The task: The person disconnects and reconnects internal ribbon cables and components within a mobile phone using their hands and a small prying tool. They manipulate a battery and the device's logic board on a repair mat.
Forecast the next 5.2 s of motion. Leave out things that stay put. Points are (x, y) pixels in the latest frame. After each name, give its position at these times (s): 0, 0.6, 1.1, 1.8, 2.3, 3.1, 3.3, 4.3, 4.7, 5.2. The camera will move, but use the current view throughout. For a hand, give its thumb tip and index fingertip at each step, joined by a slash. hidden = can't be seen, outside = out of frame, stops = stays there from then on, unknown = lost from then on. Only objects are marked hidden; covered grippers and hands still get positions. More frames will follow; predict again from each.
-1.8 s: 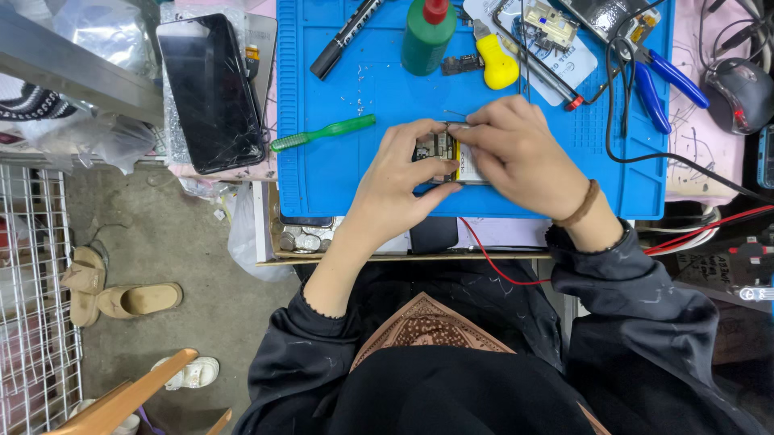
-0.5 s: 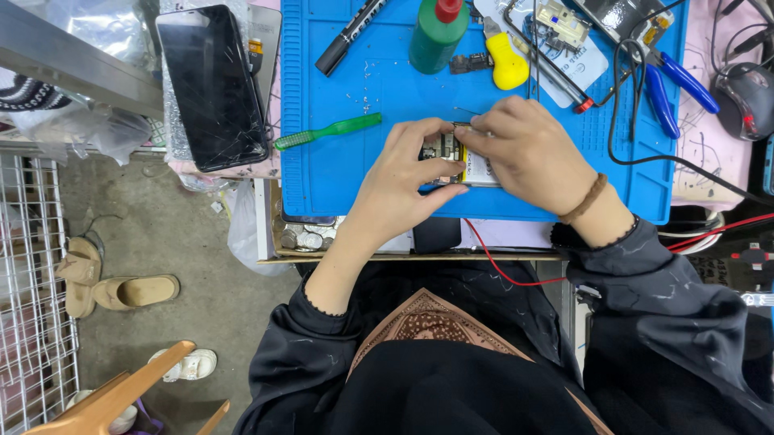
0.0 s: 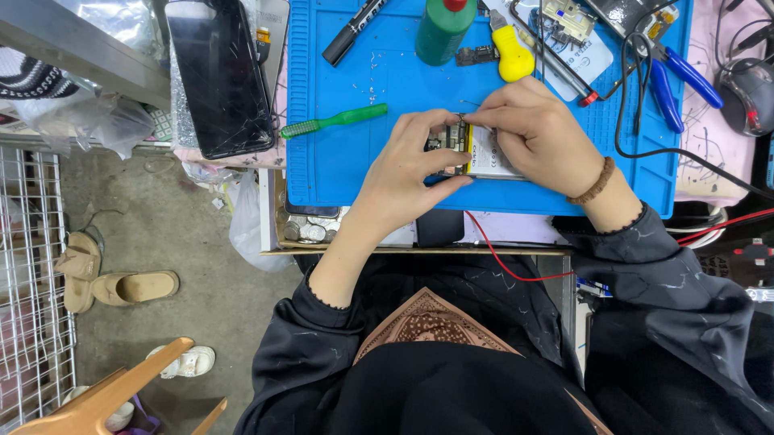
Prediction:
right hand: (505, 129)/(470, 121) (496, 138)/(462, 127) (500, 133)/(465, 123) (491, 139)/(461, 125) (474, 125)/(464, 115) (459, 116)/(463, 107) (458, 117)/(471, 113) (469, 114)/(466, 109) (473, 121)/(463, 116) (475, 125)/(460, 120)

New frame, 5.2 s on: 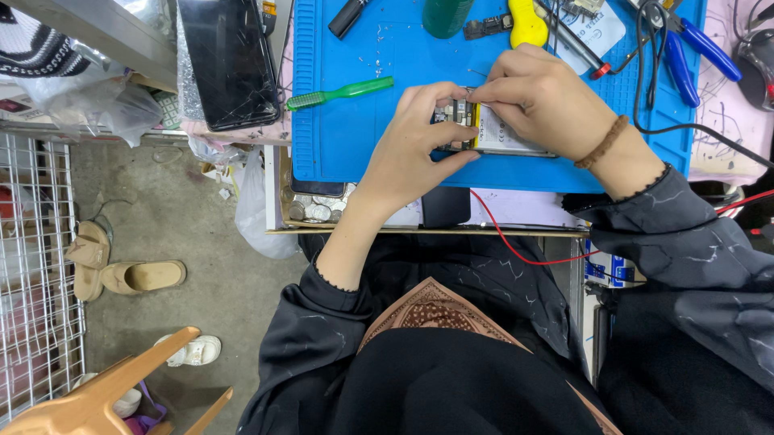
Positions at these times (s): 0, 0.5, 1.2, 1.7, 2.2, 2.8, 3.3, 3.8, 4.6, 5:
left hand: (476, 159)/(474, 138) (473, 160)/(472, 137) (475, 158)/(473, 137) (474, 159)/(471, 138) (476, 158)/(472, 137) (477, 159)/(473, 138) (475, 159)/(472, 137) (474, 162)/(474, 137) (486, 169)/(503, 134) (517, 174)/(535, 138)
right hand: (488, 103)/(473, 97) (477, 84)/(476, 80) (469, 95)/(478, 88) (472, 95)/(476, 88) (475, 94)/(477, 86) (475, 93)/(478, 87) (471, 94)/(476, 87) (470, 98)/(477, 92) (578, 131)/(574, 112) (557, 156)/(558, 142)

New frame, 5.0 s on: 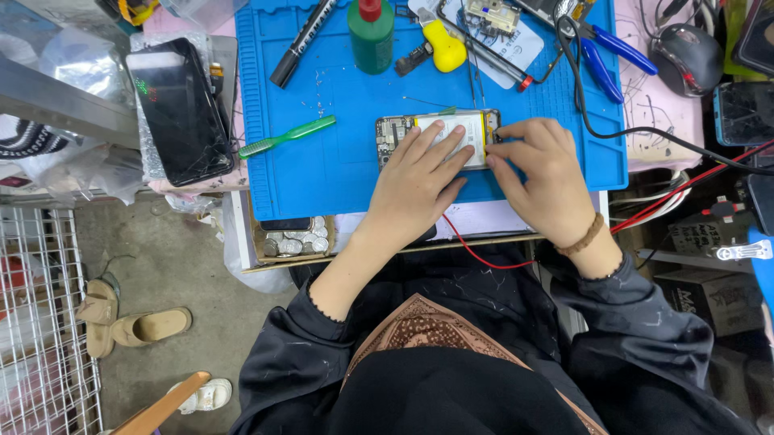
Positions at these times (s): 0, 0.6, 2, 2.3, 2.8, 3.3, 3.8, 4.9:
black tweezers: (473, 66) (473, 66) (473, 66) (473, 66) (473, 66) (477, 63) (481, 59) (532, 125)
left hand: (462, 184)/(471, 149) (421, 103)/(420, 101) (412, 96)/(405, 93) (405, 103)/(400, 97) (422, 97)/(428, 92) (457, 127)/(462, 116) (465, 165)/(468, 114) (458, 108)/(453, 104)
right hand: (494, 163)/(491, 150) (513, 140)/(498, 115) (472, 148)/(450, 120) (478, 145)/(460, 122) (509, 131)/(493, 118) (489, 78)/(475, 75) (492, 57)/(487, 49) (517, 125)/(505, 115)

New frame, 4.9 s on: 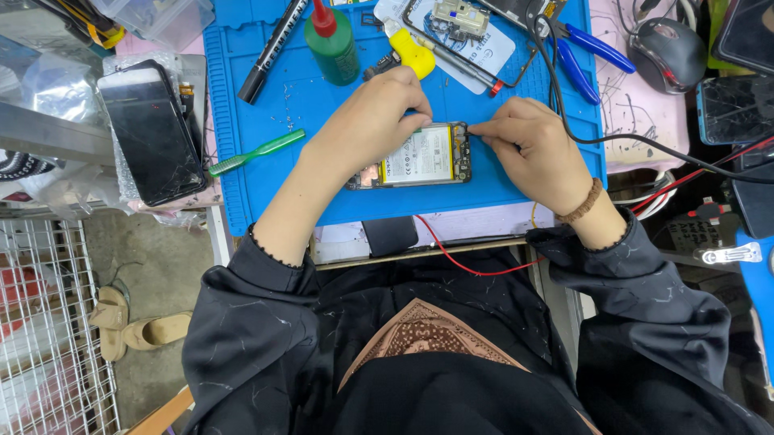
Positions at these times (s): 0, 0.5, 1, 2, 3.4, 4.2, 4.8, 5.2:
left hand: (427, 123)/(423, 119) (428, 119)/(419, 115) (427, 119)/(420, 117) (427, 120)/(420, 116) (430, 116)/(422, 111) (429, 115)/(421, 111) (431, 108)/(424, 103) (434, 106)/(425, 104)

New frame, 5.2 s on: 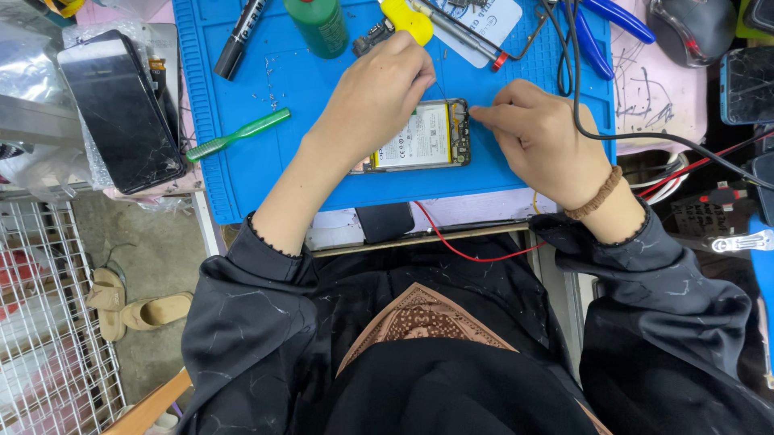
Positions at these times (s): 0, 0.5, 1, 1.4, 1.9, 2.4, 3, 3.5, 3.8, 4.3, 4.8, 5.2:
opened phone with white battery: (406, 137) (406, 137) (406, 137) (406, 137) (406, 137) (406, 137) (406, 137) (406, 137) (413, 138) (386, 143) stops
black tweezers: hidden hidden hidden hidden hidden hidden hidden (498, 108) (499, 118) (474, 154) (492, 148) (492, 145)
left hand: (431, 80)/(421, 77) (447, 68)/(438, 65) (451, 65)/(441, 63) (452, 65)/(443, 62) (456, 64)/(447, 61) (458, 61)/(449, 56) (452, 64)/(443, 62) (449, 66)/(440, 62) (441, 91)/(434, 55) (408, 201)/(385, 147) (427, 200)/(429, 163) (430, 198)/(432, 156)
right hand: (494, 122)/(475, 112) (495, 127)/(471, 117) (499, 129)/(472, 120) (498, 125)/(472, 117) (498, 125)/(471, 116) (494, 124)/(470, 115) (494, 122)/(470, 114) (489, 113)/(479, 91) (462, 163)/(469, 92) (433, 200)/(460, 126) (484, 158)/(484, 137) (483, 154)/(481, 133)

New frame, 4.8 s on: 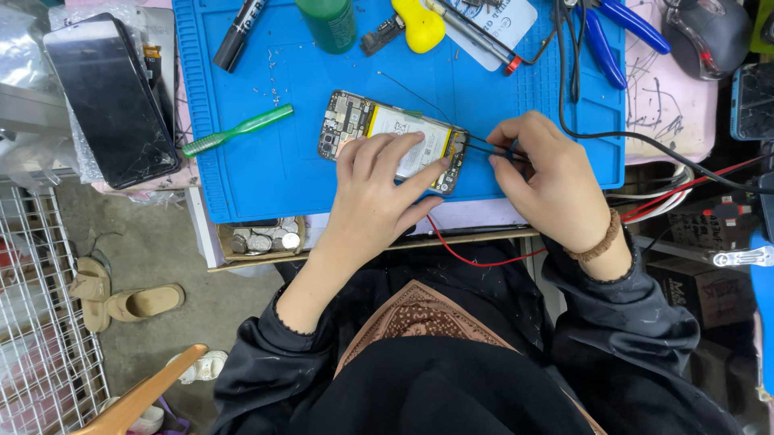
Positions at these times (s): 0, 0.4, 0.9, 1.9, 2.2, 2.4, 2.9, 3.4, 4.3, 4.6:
black tweezers: (504, 152) (505, 149) (507, 142) (501, 119) (451, 82) (444, 86) hidden hidden (467, 84) (467, 84)
left hand: (436, 202)/(441, 165) (439, 201)/(445, 158) (446, 209)/(452, 136) (423, 203)/(420, 88) (420, 195)/(403, 101) (422, 199)/(400, 105) (345, 123)/(313, 88) (335, 112)/(322, 88) (334, 108)/(329, 96) (336, 109)/(333, 99)
right hand: (497, 162)/(498, 142) (496, 159)/(495, 137) (499, 152)/(502, 130) (516, 135)/(500, 111) (470, 97)/(447, 73) (453, 100)/(440, 82) (411, 47)/(425, 8) (430, 30)/(430, 22) (551, 12)/(557, 4) outside

